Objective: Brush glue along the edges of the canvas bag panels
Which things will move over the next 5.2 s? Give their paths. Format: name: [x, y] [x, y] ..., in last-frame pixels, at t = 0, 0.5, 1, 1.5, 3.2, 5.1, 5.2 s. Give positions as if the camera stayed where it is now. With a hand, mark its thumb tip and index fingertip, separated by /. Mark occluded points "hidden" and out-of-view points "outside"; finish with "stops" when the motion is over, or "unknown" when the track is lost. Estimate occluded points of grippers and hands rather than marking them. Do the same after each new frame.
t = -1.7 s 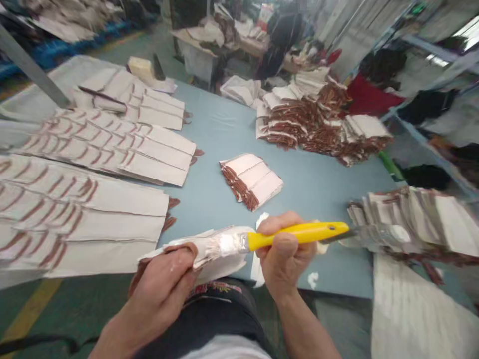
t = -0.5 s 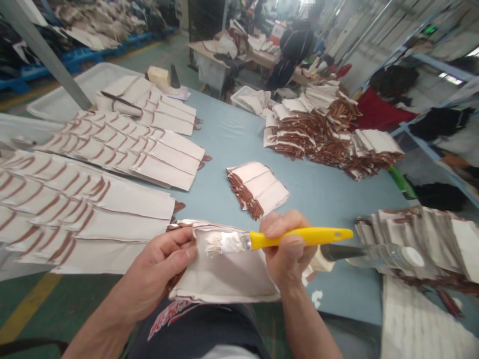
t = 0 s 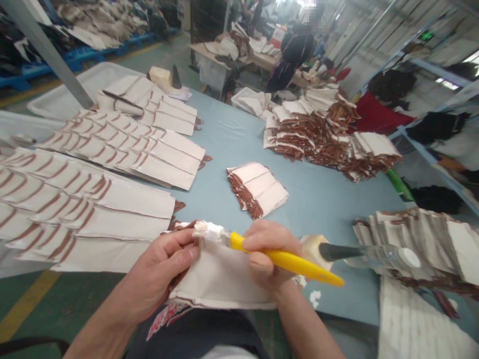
yellow-handled glue brush: [258, 224] [244, 216] [256, 192] [304, 254] [263, 277] [278, 307] [277, 297]
cream canvas bag with brown trim: [221, 269] [218, 262] [222, 234] [214, 259] [206, 276] [197, 235] [197, 233]
left hand: [213, 253]/[219, 240] [216, 250]/[223, 236] [215, 262]/[223, 265] [213, 260]/[219, 275] [204, 268]/[215, 246] [194, 259]/[203, 263] [190, 261]/[202, 270]

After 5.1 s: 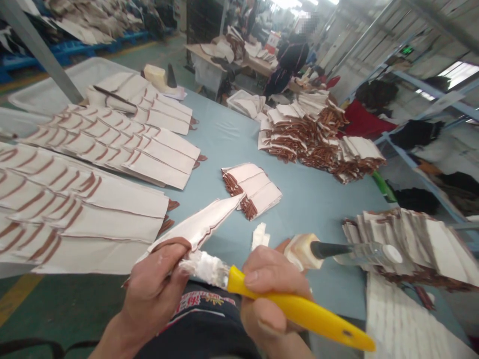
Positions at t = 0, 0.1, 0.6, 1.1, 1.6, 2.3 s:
yellow-handled glue brush: [269, 297] [269, 287] [266, 239] [274, 246] [241, 223] [255, 141]
cream canvas bag with brown trim: [191, 231] [191, 230] [184, 234] [188, 235] [197, 236] [208, 156]
left hand: [187, 256]/[197, 259] [183, 258]/[196, 266] [184, 264]/[199, 267] [186, 258]/[201, 264] [176, 227]/[184, 242] [139, 111]/[153, 134]

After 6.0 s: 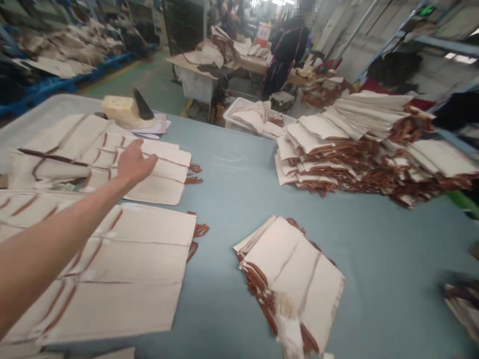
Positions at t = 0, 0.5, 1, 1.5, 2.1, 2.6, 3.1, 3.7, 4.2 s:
cream canvas bag with brown trim: [293, 277] [286, 261] [301, 278] outside outside hidden hidden hidden hidden
left hand: [159, 153]/[150, 142] [277, 274]/[275, 263] [295, 302]/[289, 290] [224, 346]/[219, 332] [243, 311]/[235, 306] unknown

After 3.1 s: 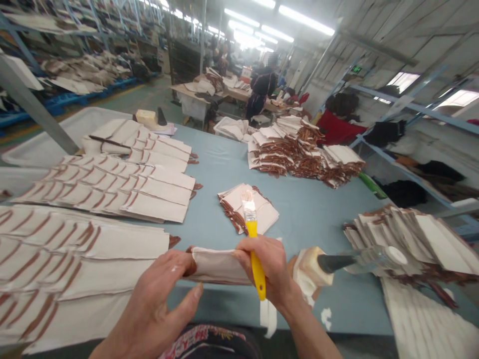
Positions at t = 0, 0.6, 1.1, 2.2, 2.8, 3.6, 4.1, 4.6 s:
yellow-handled glue brush: [254, 245] [306, 261] [259, 276] [283, 268] [269, 266] [275, 231] [271, 238] [271, 207]
cream canvas bag with brown trim: [221, 266] [207, 287] [208, 292] [228, 257] [232, 237] [234, 242] [234, 271] [231, 259]
left hand: [195, 283]/[199, 280] [206, 271]/[209, 280] [208, 285]/[209, 293] [207, 278]/[207, 307] [206, 267]/[210, 290] [213, 253]/[211, 267] [219, 266]/[221, 265] unknown
right hand: [235, 251]/[234, 256] [320, 255]/[279, 253] [237, 282]/[229, 284] [266, 262]/[254, 266] [260, 257]/[244, 270] [280, 222]/[263, 237] [261, 234]/[249, 230] [263, 201]/[250, 207]

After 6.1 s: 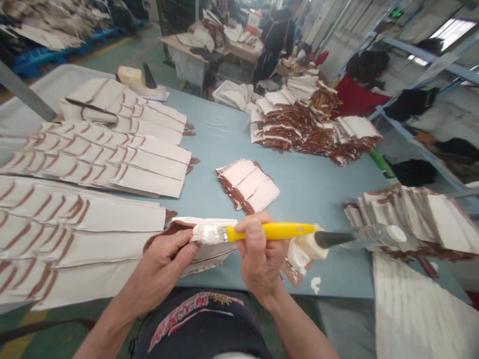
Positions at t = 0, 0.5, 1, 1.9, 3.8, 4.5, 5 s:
yellow-handled glue brush: [254, 232] [261, 254] [269, 264] [261, 191] [270, 268] [283, 297] [249, 264]
cream canvas bag with brown trim: [204, 246] [204, 248] [203, 264] [216, 233] [202, 246] [215, 285] [212, 284]
left hand: [201, 242]/[208, 253] [202, 253]/[212, 249] [203, 252]/[212, 237] [191, 255]/[190, 265] [207, 250]/[214, 255] [208, 272]/[207, 263] [203, 277]/[203, 266]
right hand: [252, 220]/[234, 231] [248, 248]/[231, 248] [248, 272]/[233, 266] [251, 184]/[241, 185] [259, 276]/[240, 269] [261, 295]/[243, 283] [242, 271]/[225, 264]

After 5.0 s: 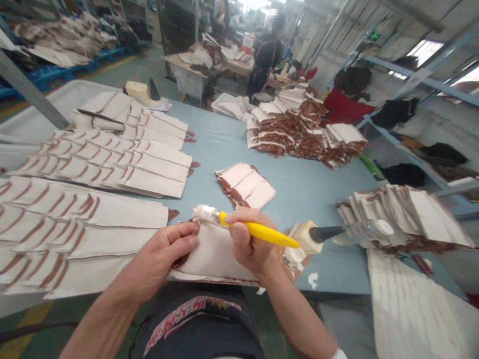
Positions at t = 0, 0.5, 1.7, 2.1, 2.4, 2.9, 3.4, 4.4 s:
yellow-handled glue brush: [245, 226] [258, 198] [256, 247] [261, 228] [251, 238] [260, 234] [257, 230] [261, 224]
cream canvas bag with brown trim: [216, 254] [224, 234] [200, 239] [217, 245] [217, 247] [219, 248] [218, 244] [219, 238]
left hand: [208, 245]/[207, 243] [195, 229]/[206, 237] [201, 245]/[212, 258] [202, 240]/[206, 254] [211, 249]/[214, 245] [211, 247]/[219, 238] [212, 245]/[217, 236] [205, 241]/[206, 229]
right hand: [239, 229]/[227, 229] [251, 193]/[241, 194] [246, 240]/[230, 243] [259, 223]/[242, 233] [244, 236]/[229, 237] [248, 234]/[234, 235] [247, 226]/[234, 228] [252, 227]/[242, 228]

